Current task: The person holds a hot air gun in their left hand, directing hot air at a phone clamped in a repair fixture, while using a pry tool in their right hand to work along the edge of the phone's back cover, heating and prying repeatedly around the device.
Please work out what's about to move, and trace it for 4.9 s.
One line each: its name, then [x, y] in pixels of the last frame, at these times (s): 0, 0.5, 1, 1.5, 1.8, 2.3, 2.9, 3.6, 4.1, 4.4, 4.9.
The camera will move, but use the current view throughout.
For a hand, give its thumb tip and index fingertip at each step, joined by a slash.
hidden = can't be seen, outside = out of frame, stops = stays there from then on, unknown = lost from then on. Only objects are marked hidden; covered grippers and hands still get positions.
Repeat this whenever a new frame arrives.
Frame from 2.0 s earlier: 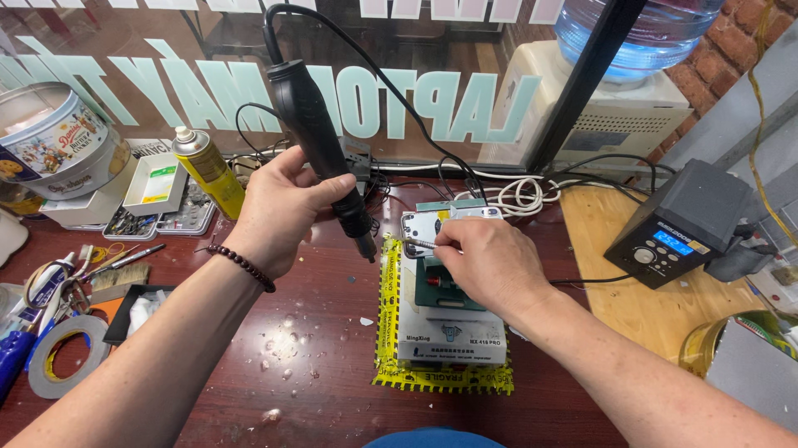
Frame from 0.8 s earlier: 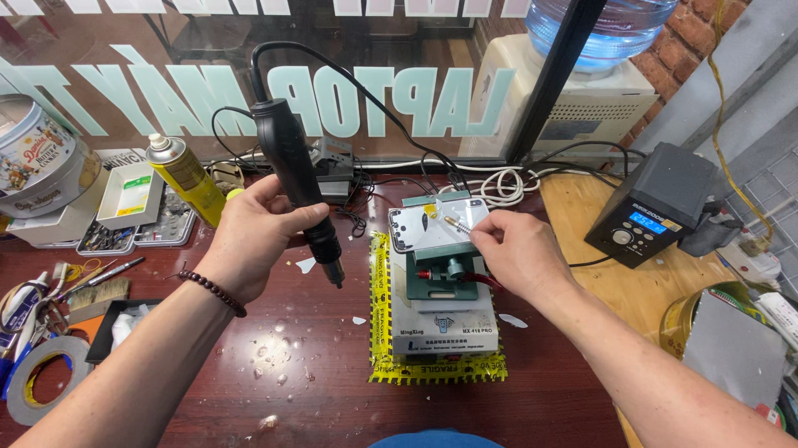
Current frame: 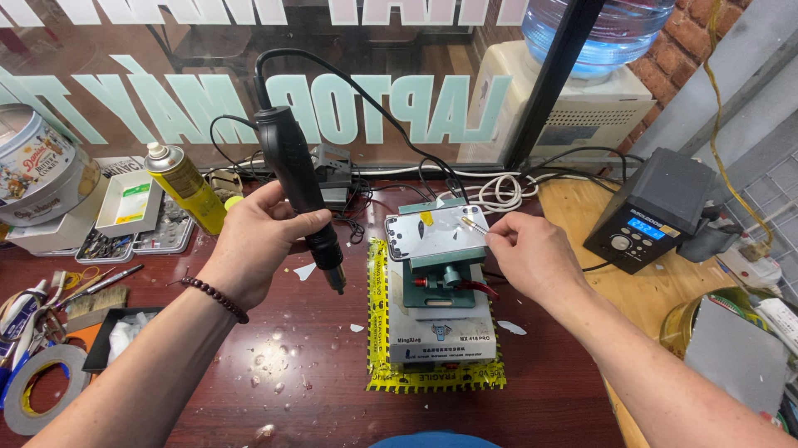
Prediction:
black hot air gun: [299, 187] [303, 185] [308, 184] [310, 185] [303, 193] [312, 186] [326, 182] [359, 176] [397, 133] [429, 128] [438, 124]
thin metal pry tool: [484, 231] [471, 244] [493, 279] [502, 229] [470, 183] [506, 185] [504, 256] [519, 281] [492, 285] [494, 287] [479, 285]
green swivel clamp fixture: [440, 259] [440, 259] [440, 259] [440, 259] [444, 279] [433, 267] stops
left hand: [323, 217]/[320, 194] [327, 214]/[326, 192] [333, 213]/[332, 190] [334, 216]/[331, 196] [331, 224]/[325, 202] [341, 218]/[337, 194] [352, 213]/[348, 195] [375, 210]/[377, 193] [418, 159]/[413, 150] [450, 156]/[446, 134] [458, 156]/[457, 132]
right hand: [490, 237]/[494, 237] [477, 250]/[480, 246] [487, 294]/[498, 293] [486, 241]/[490, 245] [463, 201]/[464, 194] [487, 192]/[489, 208] [478, 272]/[491, 285] [498, 287]/[515, 310] [496, 304]/[491, 303] [496, 302]/[491, 304] [476, 302]/[471, 303]

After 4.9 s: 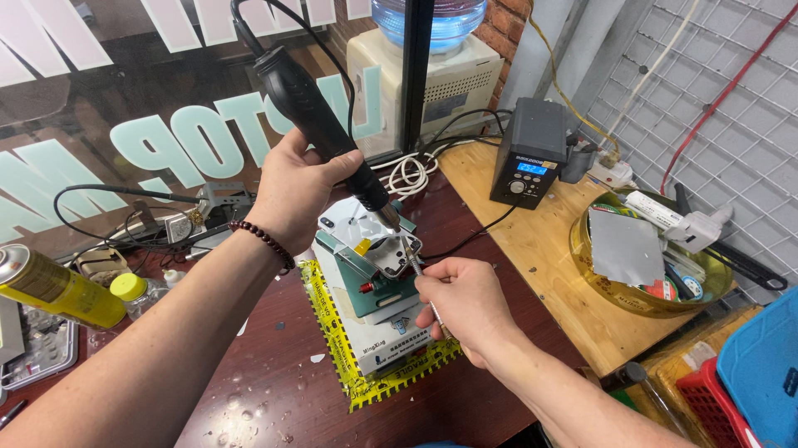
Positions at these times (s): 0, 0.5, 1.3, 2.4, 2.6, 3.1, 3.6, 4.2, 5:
black hot air gun: [325, 131] [327, 134] [328, 130] [319, 130] [317, 131] [322, 127] [323, 127] [290, 146] [263, 166]
thin metal pry tool: [416, 269] [416, 271] [413, 271] [423, 266] [423, 264] [418, 265] [416, 265] [431, 251] [421, 259]
left hand: [356, 156]/[346, 133] [357, 155]/[348, 133] [358, 153]/[348, 133] [349, 156]/[340, 134] [346, 157]/[337, 135] [353, 151]/[345, 129] [354, 152]/[346, 132] [315, 176]/[314, 160] [294, 192]/[294, 173]
right hand: [420, 286]/[415, 288] [413, 283]/[413, 290] [410, 283]/[411, 289] [427, 276]/[427, 283] [428, 274]/[427, 281] [420, 278]/[419, 283] [417, 277]/[414, 282] [439, 262]/[438, 266] [431, 266]/[432, 272]

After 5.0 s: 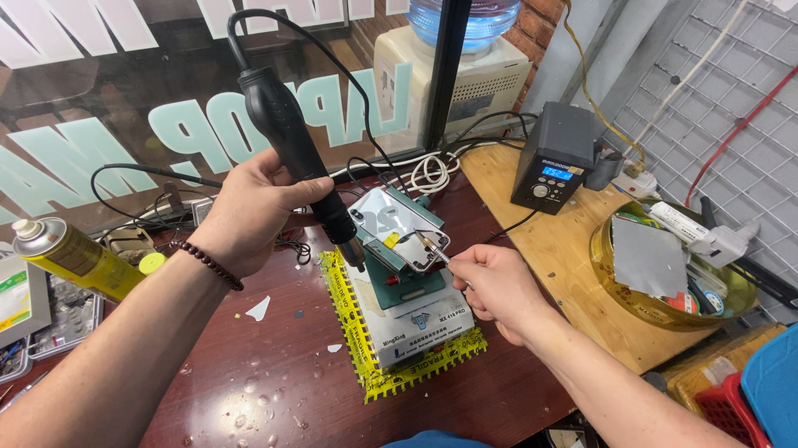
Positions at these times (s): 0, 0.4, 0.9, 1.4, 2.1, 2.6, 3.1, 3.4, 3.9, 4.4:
black hot air gun: [297, 154] [296, 160] [291, 160] [295, 158] [326, 122] [324, 125] [287, 142] [301, 132] [316, 127] [321, 125]
thin metal pry tool: [443, 256] [456, 251] [454, 252] [457, 254] [436, 262] [427, 276] [428, 272] stops
left hand: [325, 182]/[326, 164] [321, 188]/[320, 169] [317, 188]/[317, 173] [321, 186]/[320, 169] [358, 146]/[349, 134] [352, 151]/[347, 136] [317, 172]/[314, 153] [332, 163]/[327, 145] [346, 157]/[340, 137] [350, 155]/[344, 131]
right hand: [453, 264]/[453, 271] [463, 253]/[463, 262] [464, 259]/[463, 266] [464, 265]/[461, 271] [447, 272]/[448, 275] [435, 282]/[437, 285] [440, 280]/[444, 284] [435, 277]/[439, 280] [436, 273]/[440, 278] [430, 280]/[434, 283]

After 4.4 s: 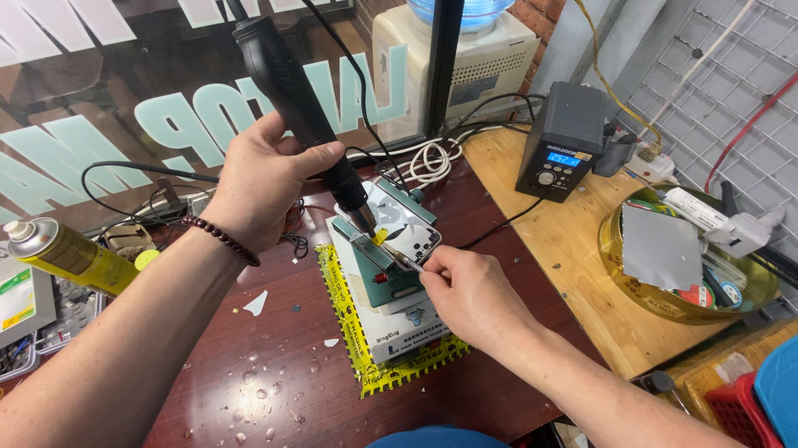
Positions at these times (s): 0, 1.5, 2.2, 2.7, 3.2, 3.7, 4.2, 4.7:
black hot air gun: [304, 117] [310, 116] [306, 116] [310, 117] [292, 123] [255, 136] [289, 120] [288, 117]
left hand: [336, 149]/[331, 122] [341, 150]/[334, 126] [337, 156]/[327, 135] [343, 150]/[335, 126] [324, 156]/[320, 134] [291, 170]/[288, 149] [325, 151]/[318, 130] [324, 149]/[318, 127]
right hand: [425, 275]/[429, 279] [418, 274]/[424, 282] [417, 277]/[420, 285] [415, 272]/[419, 287] [413, 274]/[415, 288] [420, 274]/[426, 279] [413, 271]/[419, 277] [411, 270]/[412, 280]

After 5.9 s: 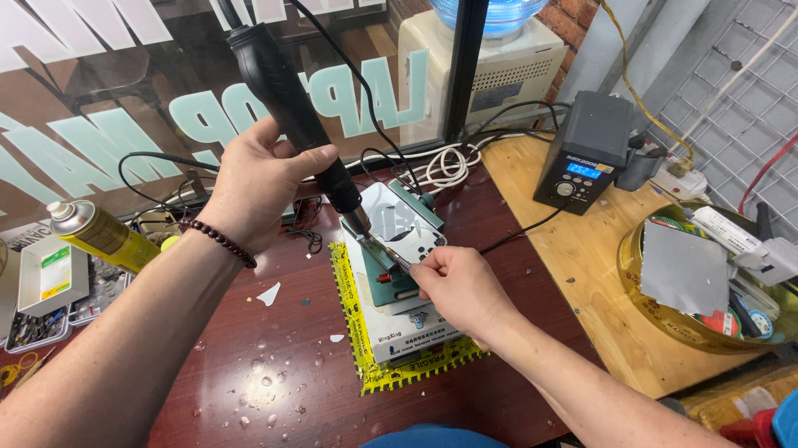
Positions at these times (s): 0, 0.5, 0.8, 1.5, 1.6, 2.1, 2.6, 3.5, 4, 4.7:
black hot air gun: [297, 122] [274, 135] [247, 142] [246, 162] [245, 163] [250, 156] [292, 117] [303, 119] stops
thin metal pry tool: [405, 264] [403, 269] [414, 265] [393, 233] [383, 242] [438, 236] [411, 261] [402, 260] stops
left hand: [329, 152]/[325, 127] [308, 167]/[305, 145] [281, 173]/[279, 148] [280, 190]/[274, 171] [279, 191]/[273, 173] [283, 184]/[280, 165] [327, 147]/[322, 125] [334, 148]/[330, 126] stops
right hand: [409, 267]/[415, 284] [416, 282]/[423, 289] [422, 272]/[425, 275] [388, 242]/[394, 240] [379, 251]/[390, 248] [437, 247]/[433, 226] [422, 270]/[419, 269] [412, 268]/[411, 270] stops

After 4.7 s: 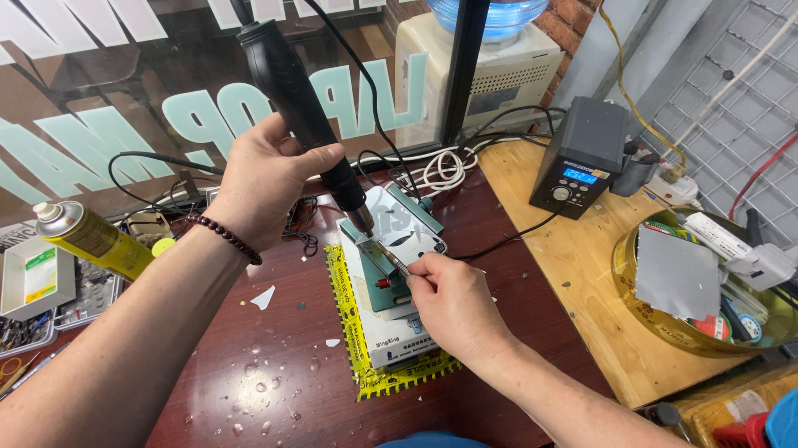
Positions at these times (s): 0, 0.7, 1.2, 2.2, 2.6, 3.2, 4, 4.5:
black hot air gun: [304, 119] [300, 120] [300, 120] [278, 126] [251, 135] [280, 193] [339, 114] [348, 115]
thin metal pry tool: [401, 266] [405, 266] [398, 265] [406, 246] [422, 276] [434, 263] stops
left hand: [336, 149]/[332, 127] [332, 152]/[328, 127] [332, 150]/[329, 124] [311, 155]/[307, 131] [288, 170]/[286, 145] [290, 224]/[291, 209] [367, 141]/[363, 122] [375, 142]/[371, 119]
right hand: [413, 278]/[410, 277] [418, 275]/[410, 274] [409, 269]/[406, 272] [419, 255]/[412, 257] [432, 293]/[428, 279] [443, 276]/[443, 269] [439, 274]/[435, 270] [436, 270]/[429, 271]

